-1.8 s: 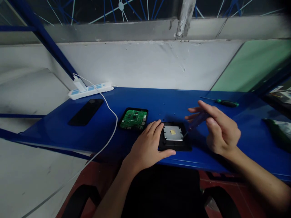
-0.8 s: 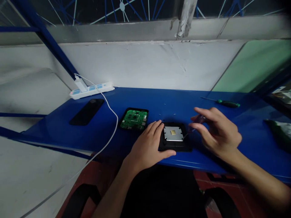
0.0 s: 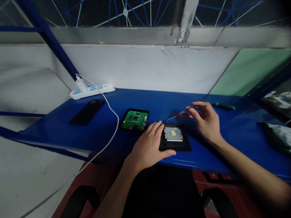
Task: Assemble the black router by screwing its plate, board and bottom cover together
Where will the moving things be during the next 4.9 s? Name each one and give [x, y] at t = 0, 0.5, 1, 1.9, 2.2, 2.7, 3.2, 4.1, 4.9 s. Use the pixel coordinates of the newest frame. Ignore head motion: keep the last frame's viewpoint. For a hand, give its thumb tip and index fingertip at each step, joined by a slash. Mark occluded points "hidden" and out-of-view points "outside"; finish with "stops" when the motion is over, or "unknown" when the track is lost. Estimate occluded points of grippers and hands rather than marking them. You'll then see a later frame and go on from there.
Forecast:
clear and red handled screwdriver: [181, 114] [180, 114] [181, 115] [181, 121] [181, 121] [181, 122] [171, 120] stops
right hand: [189, 109]/[193, 104] [188, 110]/[190, 105] [190, 109]/[194, 104] [189, 112]/[191, 107] [189, 113]/[190, 108] [189, 114]/[190, 107] [172, 117]/[165, 104] [179, 116]/[174, 101] [177, 118]/[173, 100]

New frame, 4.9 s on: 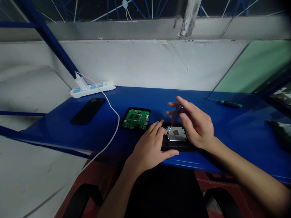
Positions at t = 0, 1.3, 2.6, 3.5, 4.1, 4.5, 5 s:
right hand: [182, 117]/[178, 97] [181, 115]/[176, 97] [179, 118]/[176, 105] [180, 117]/[178, 97] [186, 117]/[178, 100] [174, 121]/[175, 109] [172, 122]/[176, 106]

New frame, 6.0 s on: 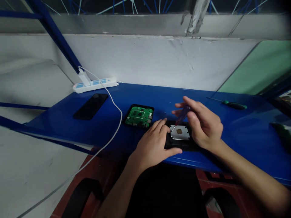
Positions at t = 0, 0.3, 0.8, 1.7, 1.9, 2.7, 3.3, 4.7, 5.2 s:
clear and red handled screwdriver: [181, 117] [180, 118] [183, 118] [199, 101] [201, 107] [197, 107] stops
black router cover with metal plate: [181, 135] [181, 135] [180, 136] [182, 135] [181, 135] [182, 136] [203, 143] [233, 142] [233, 142]
green circuit board: [140, 116] [140, 116] [140, 116] [140, 116] [140, 116] [140, 116] [140, 116] [142, 115] [155, 127]
black router case shell: [140, 117] [140, 117] [140, 117] [140, 117] [140, 117] [140, 117] [140, 117] [144, 117] [158, 129]
left hand: [180, 151]/[171, 135] [180, 152]/[171, 136] [179, 152]/[171, 133] [179, 151]/[171, 134] [179, 151]/[171, 134] [178, 150]/[173, 131] [198, 161]/[190, 137] [146, 128]/[146, 103] [161, 146]/[157, 114]
right hand: [188, 116]/[185, 98] [181, 118]/[182, 101] [179, 116]/[179, 104] [192, 99]/[201, 81] [195, 102]/[197, 94] [212, 103]/[204, 103] [210, 102]/[202, 106] [211, 103]/[203, 104] [210, 104]/[202, 103]

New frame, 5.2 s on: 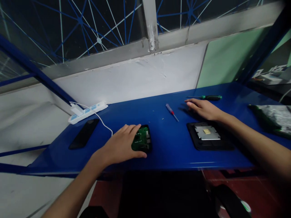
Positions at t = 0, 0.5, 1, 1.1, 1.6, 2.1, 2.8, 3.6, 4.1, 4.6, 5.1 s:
green circuit board: [140, 139] [167, 137] [163, 137] [163, 138] [162, 138] [162, 137] [161, 136] [160, 130] [160, 127] stops
black router case shell: [142, 140] [168, 138] [163, 139] [163, 139] [163, 140] [162, 139] [162, 141] [164, 146] stops
left hand: [148, 156]/[142, 126] [179, 157]/[165, 122] [161, 158]/[154, 122] [159, 157]/[153, 122] [158, 157]/[154, 123] [159, 157]/[154, 123] [159, 158]/[155, 123] [158, 153]/[147, 114] [156, 145]/[150, 111] [156, 141]/[151, 110] [158, 145]/[147, 108]
right hand: [186, 103]/[183, 103] [187, 104]/[184, 103] [183, 112]/[179, 105] [179, 127]/[175, 118] [177, 154]/[171, 135] [177, 153]/[171, 134] [177, 148]/[168, 129] [175, 138]/[171, 105] [177, 134]/[173, 103] [176, 133]/[173, 102] [175, 141]/[168, 106]

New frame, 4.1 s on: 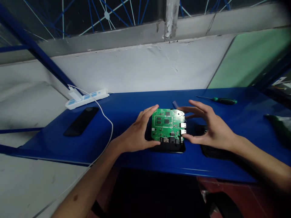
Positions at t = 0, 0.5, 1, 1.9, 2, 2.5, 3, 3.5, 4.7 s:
green circuit board: [168, 126] [169, 124] [169, 125] [169, 125] [169, 125] [173, 125] [176, 121] [176, 126] [168, 125]
left hand: [160, 144]/[159, 106] [160, 140]/[161, 105] [162, 144]/[156, 102] [162, 144]/[159, 108] [161, 144]/[158, 107] [173, 142]/[179, 107] [174, 142]/[178, 101] [189, 160]/[168, 101] [162, 140]/[162, 109]
right hand: [185, 136]/[189, 100] [185, 135]/[189, 100] [183, 143]/[181, 104] [179, 145]/[178, 106] [179, 144]/[178, 105] [178, 143]/[180, 105] [182, 151]/[192, 98] [180, 153]/[185, 102] [180, 144]/[183, 101]

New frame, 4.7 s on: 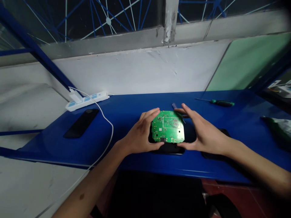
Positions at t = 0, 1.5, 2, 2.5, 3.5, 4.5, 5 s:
green circuit board: [168, 127] [168, 128] [170, 126] [175, 126] [172, 124] [170, 126] [169, 127]
left hand: [162, 141]/[162, 111] [162, 142]/[164, 117] [164, 140]/[166, 113] [172, 140]/[180, 107] [175, 145]/[164, 103] [165, 141]/[164, 111] [165, 141]/[163, 113]

